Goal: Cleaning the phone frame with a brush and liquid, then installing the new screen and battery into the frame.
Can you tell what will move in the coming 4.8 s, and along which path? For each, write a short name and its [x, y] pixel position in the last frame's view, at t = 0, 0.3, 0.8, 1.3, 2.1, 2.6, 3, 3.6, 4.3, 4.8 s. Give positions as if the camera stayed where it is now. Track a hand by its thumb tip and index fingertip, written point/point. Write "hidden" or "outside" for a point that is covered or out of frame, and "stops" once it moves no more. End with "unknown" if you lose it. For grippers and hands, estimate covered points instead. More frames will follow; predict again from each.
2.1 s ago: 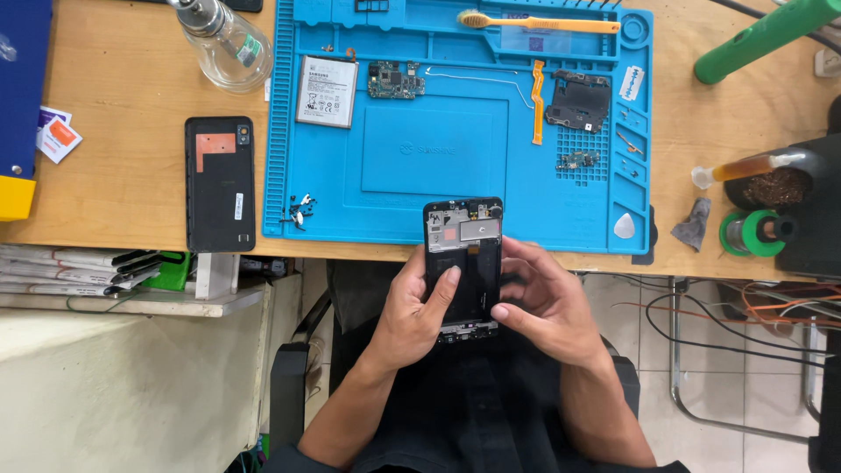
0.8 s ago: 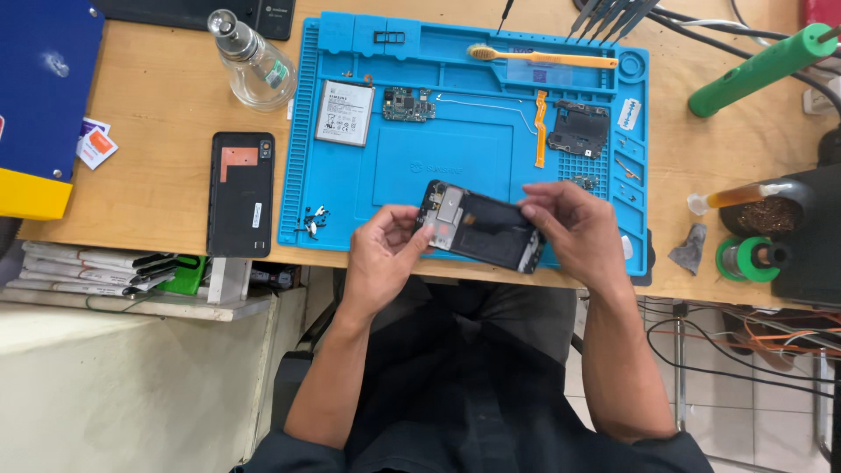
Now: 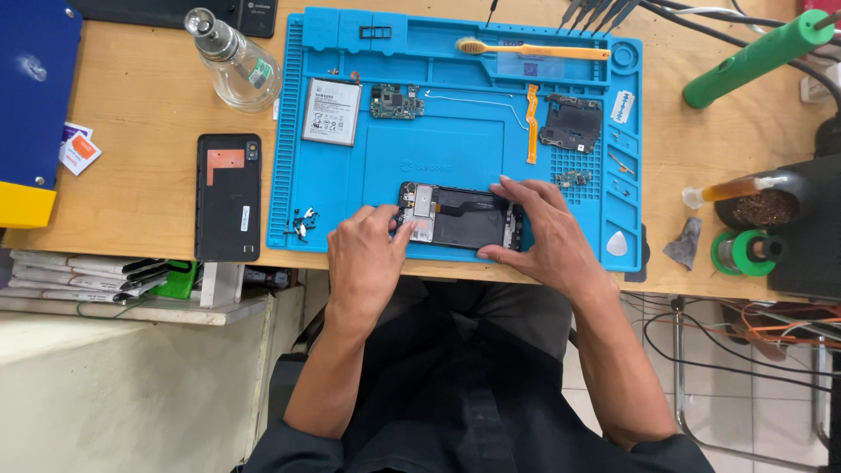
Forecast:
silver phone battery: [331, 112] [331, 112] [331, 113] [324, 152] [470, 217] [476, 216] [446, 185] [319, 132] stops
green phone motherboard: [396, 102] [396, 102] [396, 102] [396, 102] [396, 102] [396, 102] [396, 102] [396, 102] [391, 105] [400, 172]
left hand: [411, 229]/[397, 218] [373, 163]/[338, 144] [358, 142]/[303, 85] [348, 187]/[309, 117] [483, 248]/[443, 215] [477, 254]/[453, 216] [447, 225]/[425, 186] [306, 119]/[300, 93] [402, 132]/[388, 87] [402, 189]/[398, 147]
right hand: [482, 258]/[501, 186] [483, 258]/[494, 194] [494, 217]/[505, 208] [510, 212]/[513, 212] [504, 248]/[514, 219] [500, 255]/[512, 215] [500, 271]/[537, 164] [504, 252]/[534, 169] [499, 240]/[507, 190] [497, 227]/[502, 222]

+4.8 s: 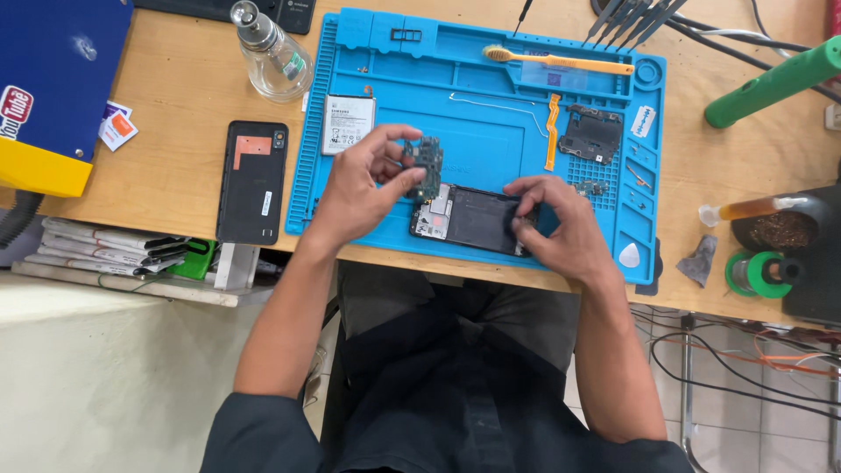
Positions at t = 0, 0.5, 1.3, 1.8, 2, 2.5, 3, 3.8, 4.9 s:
green phone motherboard: [423, 167] [435, 212] [433, 212] [432, 210] [432, 211] [433, 215] [432, 215] [435, 215] [442, 211]
left hand: [423, 184]/[422, 143] [436, 223]/[440, 194] [434, 223]/[440, 200] [437, 246]/[413, 213] [438, 248]/[417, 223] [435, 243]/[419, 208] [433, 241]/[426, 220] [450, 261]/[451, 208] [365, 167]/[345, 110]
right hand: [512, 230]/[518, 225] [516, 224]/[539, 229] [513, 225]/[533, 226] [475, 199]/[472, 175] [439, 201]/[445, 178] [439, 207]/[443, 192] [436, 211]/[444, 185] [519, 216]/[524, 201] [512, 230]/[507, 211]

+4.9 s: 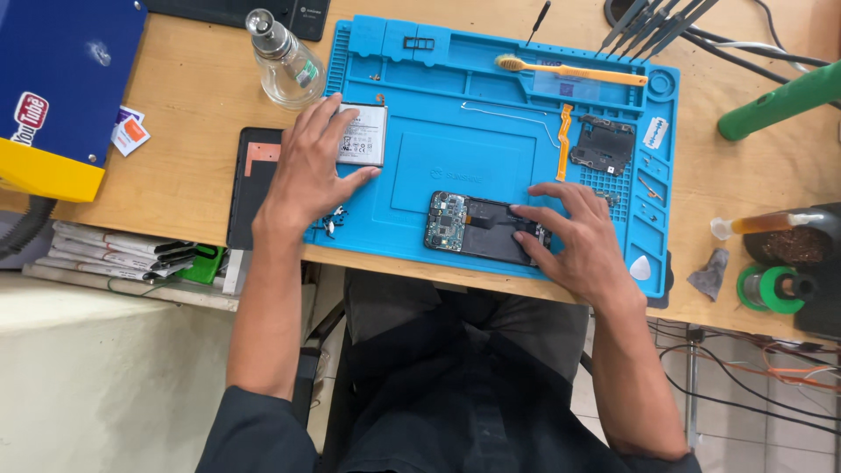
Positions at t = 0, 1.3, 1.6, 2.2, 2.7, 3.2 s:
silver phone battery: [359, 135] [511, 230] [507, 226] [426, 141] [437, 147] [458, 148]
left hand: [376, 176]/[357, 119] [509, 233]/[471, 184] [495, 228]/[462, 179] [436, 116]/[428, 117] [460, 141]/[445, 130] [459, 177]/[466, 129]
right hand: [523, 241]/[518, 221] [548, 240]/[556, 229] [548, 240]/[557, 224] [542, 245]/[546, 227] [588, 374]/[589, 363] [612, 394]/[616, 389]

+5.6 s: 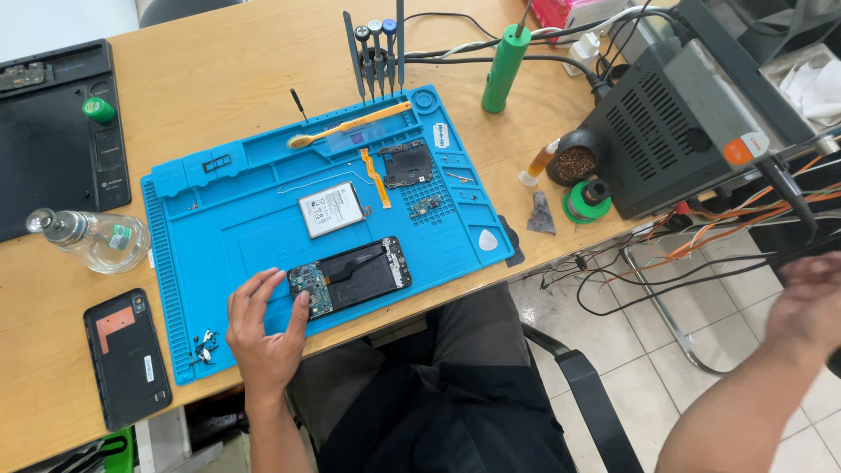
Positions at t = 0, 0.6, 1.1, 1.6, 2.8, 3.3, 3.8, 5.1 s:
left hand: [306, 302]/[285, 280] [334, 308]/[312, 285] [354, 315]/[317, 285] [353, 313]/[333, 280] [353, 310]/[333, 273] [353, 310]/[332, 273] [352, 312]/[333, 277] [336, 303]/[335, 297]

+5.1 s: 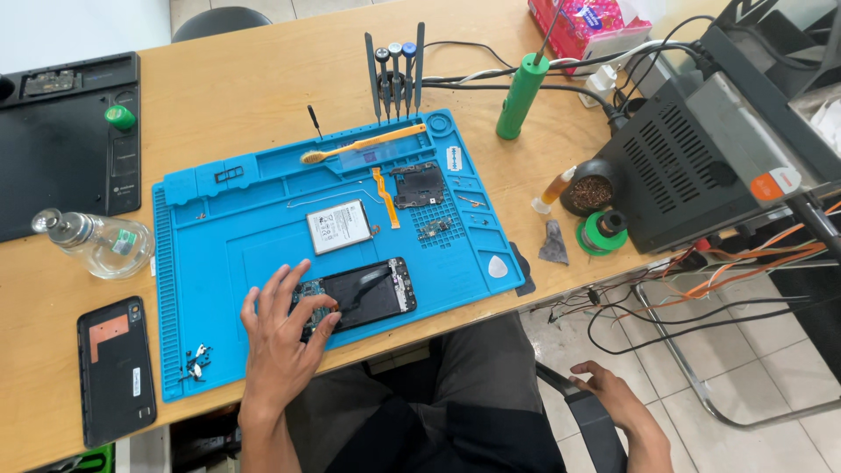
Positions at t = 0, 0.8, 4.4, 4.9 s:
left hand: [337, 322]/[336, 316] [332, 318]/[333, 308] [344, 330]/[319, 296] [455, 418]/[430, 349]
right hand: [574, 384]/[572, 383] [573, 383]/[572, 383] outside/[831, 436] [525, 339]/[504, 325]

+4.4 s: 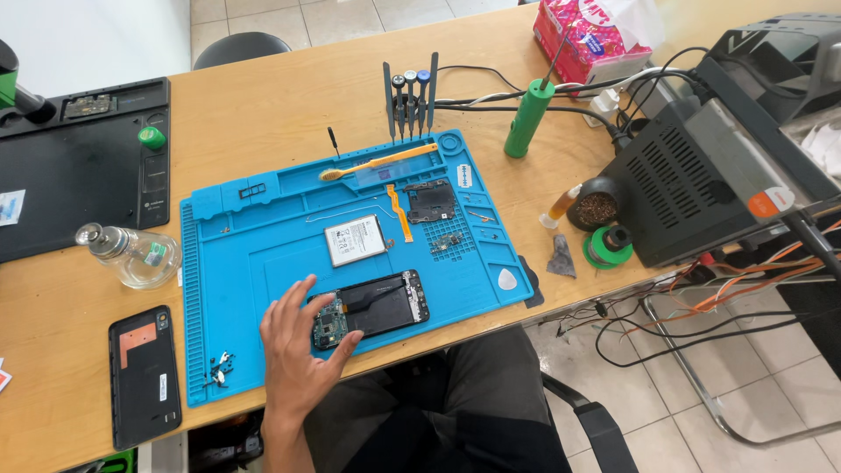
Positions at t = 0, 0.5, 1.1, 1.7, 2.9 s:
white tape roll: hidden [477, 341] [440, 372] [424, 361] [418, 364]
left hand: [359, 341]/[335, 307] [466, 425]/[442, 358] [420, 385]/[460, 365] [444, 424]/[405, 351] [422, 387]/[432, 357]
right hand: outside/[836, 450] [533, 351]/[512, 337] [460, 410]/[443, 339] [452, 411]/[452, 368] [463, 380]/[464, 375]

